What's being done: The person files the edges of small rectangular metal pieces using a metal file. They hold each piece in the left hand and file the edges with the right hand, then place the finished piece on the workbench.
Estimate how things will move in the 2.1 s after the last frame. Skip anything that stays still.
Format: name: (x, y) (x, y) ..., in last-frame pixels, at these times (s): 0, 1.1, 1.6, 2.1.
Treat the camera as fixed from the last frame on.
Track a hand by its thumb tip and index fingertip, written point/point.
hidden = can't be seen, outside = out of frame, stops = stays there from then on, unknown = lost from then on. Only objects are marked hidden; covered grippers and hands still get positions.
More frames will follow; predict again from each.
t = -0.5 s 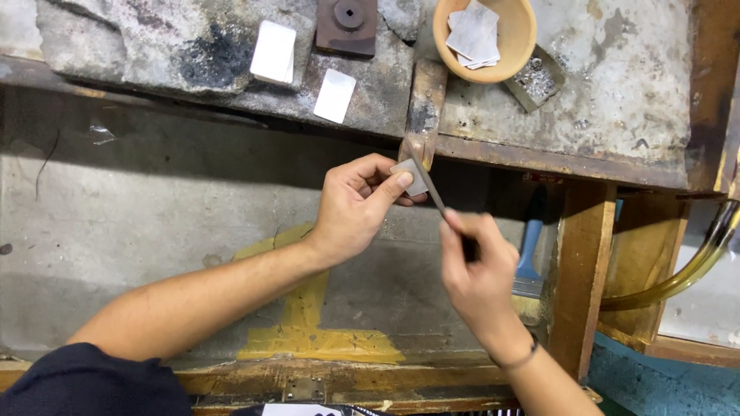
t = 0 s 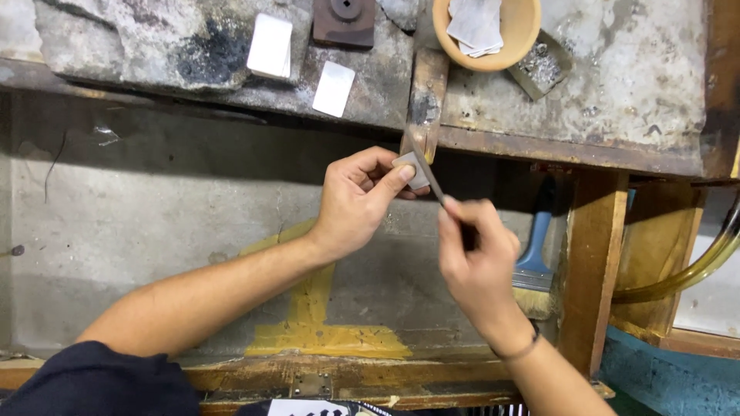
metal hand file: (430, 178) (424, 167) (417, 144) (439, 213)
right hand: (445, 209)/(444, 207) (443, 206)/(442, 200) (442, 174)/(440, 169) (454, 263)/(453, 257)

